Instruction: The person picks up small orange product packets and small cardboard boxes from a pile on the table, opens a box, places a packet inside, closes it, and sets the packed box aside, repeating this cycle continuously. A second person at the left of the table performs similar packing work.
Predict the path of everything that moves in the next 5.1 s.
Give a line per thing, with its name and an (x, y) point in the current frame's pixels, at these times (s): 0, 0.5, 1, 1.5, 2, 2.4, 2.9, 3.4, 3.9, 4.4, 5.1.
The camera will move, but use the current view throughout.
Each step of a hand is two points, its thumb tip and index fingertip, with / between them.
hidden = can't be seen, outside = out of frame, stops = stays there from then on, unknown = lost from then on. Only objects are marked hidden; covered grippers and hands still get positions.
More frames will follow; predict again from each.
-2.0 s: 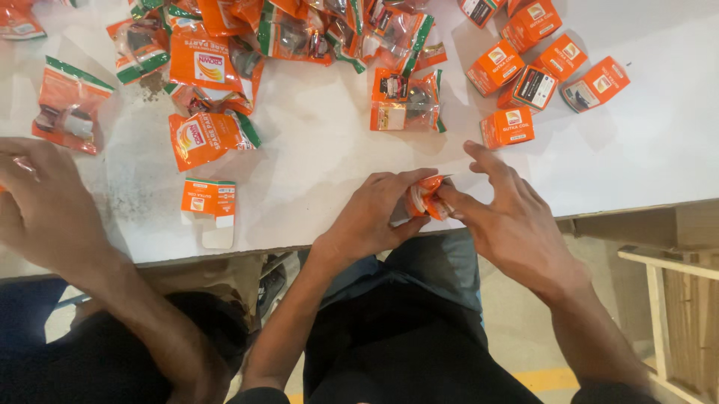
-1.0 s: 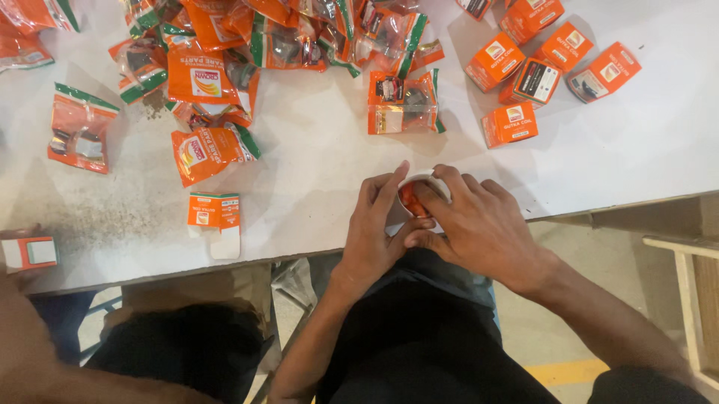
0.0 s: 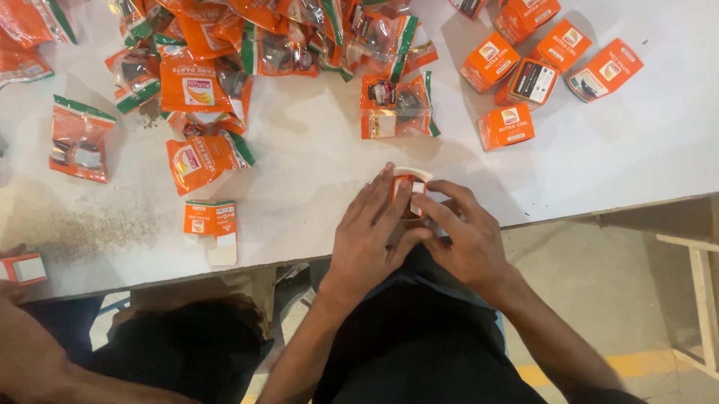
small orange cardboard box: (409, 196) (407, 207) (405, 205) (405, 204) (477, 135) (508, 119) stops
small orange cardboard box: (210, 221) (210, 221) (210, 221) (210, 221) (210, 221) (271, 204) (327, 183) (394, 202) (398, 199) (407, 193) (405, 180)
orange and green plastic packet: (398, 107) (398, 107) (398, 107) (398, 107) (398, 107) (388, 97) (440, 201) (461, 192) (414, 200) (406, 191) (402, 185)
left hand: (420, 222)/(402, 180) (402, 222)/(394, 220) (405, 228)/(410, 213) (403, 230)/(400, 218) (240, 227)/(243, 182) (292, 201)/(257, 194) (334, 185)/(334, 153) (393, 226)/(387, 176) (400, 221)/(396, 169) (405, 218)/(400, 167) (400, 206)/(389, 157)
right hand: (421, 229)/(416, 196) (429, 214)/(430, 211) (426, 222)/(414, 198) (425, 216)/(418, 204) (478, 149)/(486, 135) (394, 131)/(391, 77) (442, 200)/(435, 180) (458, 199)/(469, 160) (422, 208)/(421, 174) (407, 213)/(436, 176) (390, 212)/(407, 159)

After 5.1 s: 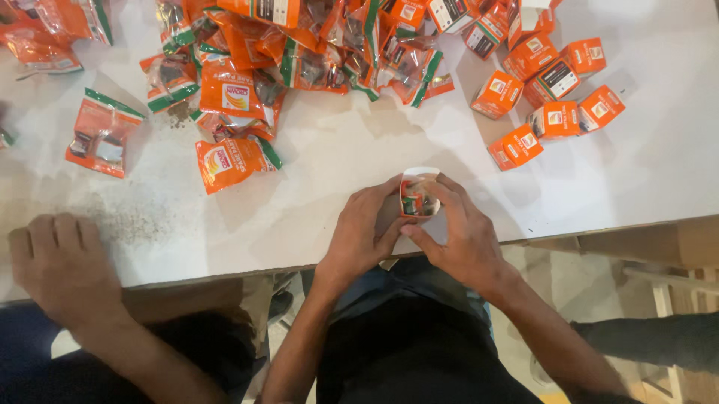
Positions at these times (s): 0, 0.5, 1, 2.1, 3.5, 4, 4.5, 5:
small orange cardboard box: (515, 147) (515, 147) (515, 147) (515, 147) (533, 132) (524, 137) stops
small orange cardboard box: (419, 196) (417, 200) (411, 201) (411, 210) (461, 133) (452, 130) stops
orange and green plastic packet: (236, 162) (236, 162) (236, 162) (236, 162) (246, 154) (413, 227) (432, 213) (465, 196)
small orange cardboard box: hidden hidden hidden hidden hidden hidden (440, 5) (374, 149)
left hand: (405, 224)/(399, 176) (411, 226)/(396, 181) (403, 224)/(405, 186) (398, 228)/(406, 218) (261, 176)/(243, 142) (383, 214)/(377, 176) (443, 36)/outside (380, 172)/(356, 137)
right hand: (400, 227)/(418, 178) (415, 236)/(422, 184) (417, 228)/(413, 195) (421, 227)/(437, 228) (470, 147)/(468, 146) (409, 208)/(399, 189) (424, 200)/(418, 203) (440, 208)/(453, 176)

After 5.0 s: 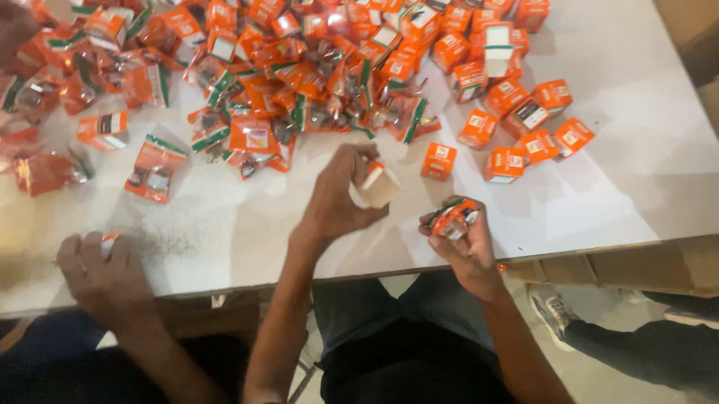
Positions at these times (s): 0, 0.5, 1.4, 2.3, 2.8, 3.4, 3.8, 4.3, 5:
small orange cardboard box: (438, 160) (438, 160) (438, 160) (438, 160) (438, 160) (438, 160) (438, 160) (464, 122) (461, 126)
orange and green plastic packet: (452, 218) (400, 224) (392, 226) hidden hidden hidden hidden hidden hidden
small orange cardboard box: (376, 183) (392, 233) (403, 224) (389, 232) (388, 240) (388, 244) (441, 210) (494, 146) (489, 144)
small orange cardboard box: (498, 50) (498, 50) (498, 50) (498, 50) (498, 50) (498, 50) (498, 50) (499, 49) (364, 204)
orange and green plastic packet: (403, 116) (403, 116) (403, 116) (403, 116) (403, 116) (403, 116) (403, 116) (403, 116) (385, 127)
left hand: (383, 203)/(359, 173) (399, 247)/(384, 208) (412, 254)/(387, 208) (386, 251)/(386, 235) (385, 264)/(384, 251) (394, 276)/(378, 261) (436, 239)/(429, 178) (484, 213)/(477, 137) (385, 229)/(354, 196)
right hand: (439, 235)/(450, 206) (411, 240)/(428, 211) (420, 254)/(404, 219) (403, 256)/(392, 231) (407, 264)/(397, 241) (406, 273)/(392, 254) (458, 235)/(482, 186) (502, 93)/(499, 45) (391, 154)/(381, 125)

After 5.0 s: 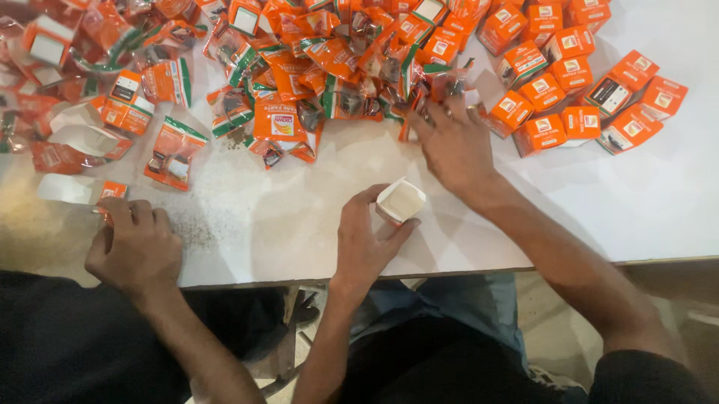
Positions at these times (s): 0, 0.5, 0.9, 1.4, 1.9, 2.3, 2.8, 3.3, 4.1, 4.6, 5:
small orange cardboard box: (400, 202) (434, 227) (435, 215) (442, 219) (454, 224) (453, 222) (447, 218) (444, 228) (443, 229) (580, 158) (580, 158)
orange and green plastic packet: (422, 114) (450, 214) (438, 219) (438, 225) (454, 223) (454, 216) hidden hidden hidden hidden hidden
left hand: (412, 221)/(382, 186) (448, 254)/(440, 202) (442, 250)/(429, 207) (445, 252)/(439, 198) (438, 240)/(439, 212) (442, 223)/(440, 218) (438, 247)/(442, 224) (438, 258)/(441, 235) (428, 257)/(431, 246) (411, 117)/(406, 52) (391, 13)/outside
right hand: (421, 140)/(413, 109) (458, 228)/(467, 205) (453, 242)/(446, 208) (441, 230)/(443, 223) (451, 232)/(449, 212) (446, 247)/(470, 219) (448, 250)/(444, 219) (458, 251)/(450, 233) (451, 257)/(444, 242) (497, 185)/(500, 156) (442, 124)/(437, 84)

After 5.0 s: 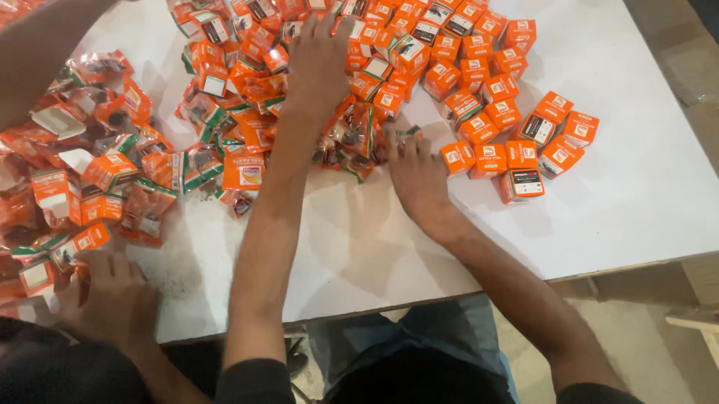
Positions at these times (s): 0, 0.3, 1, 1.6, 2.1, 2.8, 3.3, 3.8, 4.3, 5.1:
orange and green plastic packet: (404, 139) (417, 237) (407, 242) (398, 252) (388, 246) (399, 244) hidden hidden hidden hidden
small orange cardboard box: hidden (357, 28) (393, 244) (400, 256) (394, 242) (401, 241) (395, 237) (395, 240) (393, 246) (392, 250)
left hand: (345, 70)/(351, 10) (367, 36)/outside (395, 265)/(390, 224) (411, 275)/(400, 222) (405, 262)/(391, 214) (410, 261)/(397, 233) (400, 255)/(398, 230) (398, 250)/(393, 251) (394, 272)/(397, 255) (392, 273)/(395, 258)
right hand: (403, 161)/(393, 126) (432, 242)/(420, 227) (433, 253)/(432, 236) (436, 268)/(417, 237) (420, 251)/(405, 237) (421, 261)/(421, 229) (408, 255)/(406, 224) (407, 253)/(423, 252) (406, 260)/(399, 241) (409, 265)/(403, 253)

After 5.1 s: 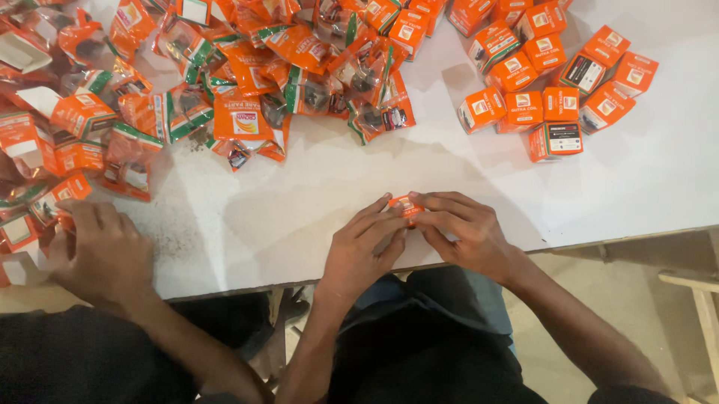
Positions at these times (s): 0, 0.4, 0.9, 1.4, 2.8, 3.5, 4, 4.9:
small orange cardboard box: (482, 110) (482, 110) (491, 74) (514, 50) stops
small orange cardboard box: (406, 209) (411, 216) (462, 102) (475, 67) stops
orange and green plastic packet: (381, 113) (381, 113) (385, 101) (400, 145) (425, 194) (420, 207) (421, 212) (413, 209)
small orange cardboard box: hidden hidden hidden hidden (414, 196) (425, 213) (434, 206) (422, 203)
left hand: (402, 232)/(406, 216) (403, 238)/(405, 236) (382, 122)/(391, 93) (402, 136)/(396, 130) (431, 222)/(404, 141) (432, 229)/(425, 160) (437, 237)/(429, 176) (422, 231)/(390, 175)
right hand: (421, 224)/(416, 211) (424, 239)/(419, 233) (467, 123)/(469, 116) (407, 162)/(398, 115) (428, 207)/(444, 192) (435, 227)/(432, 189) (437, 228)/(435, 210) (422, 224)/(420, 201)

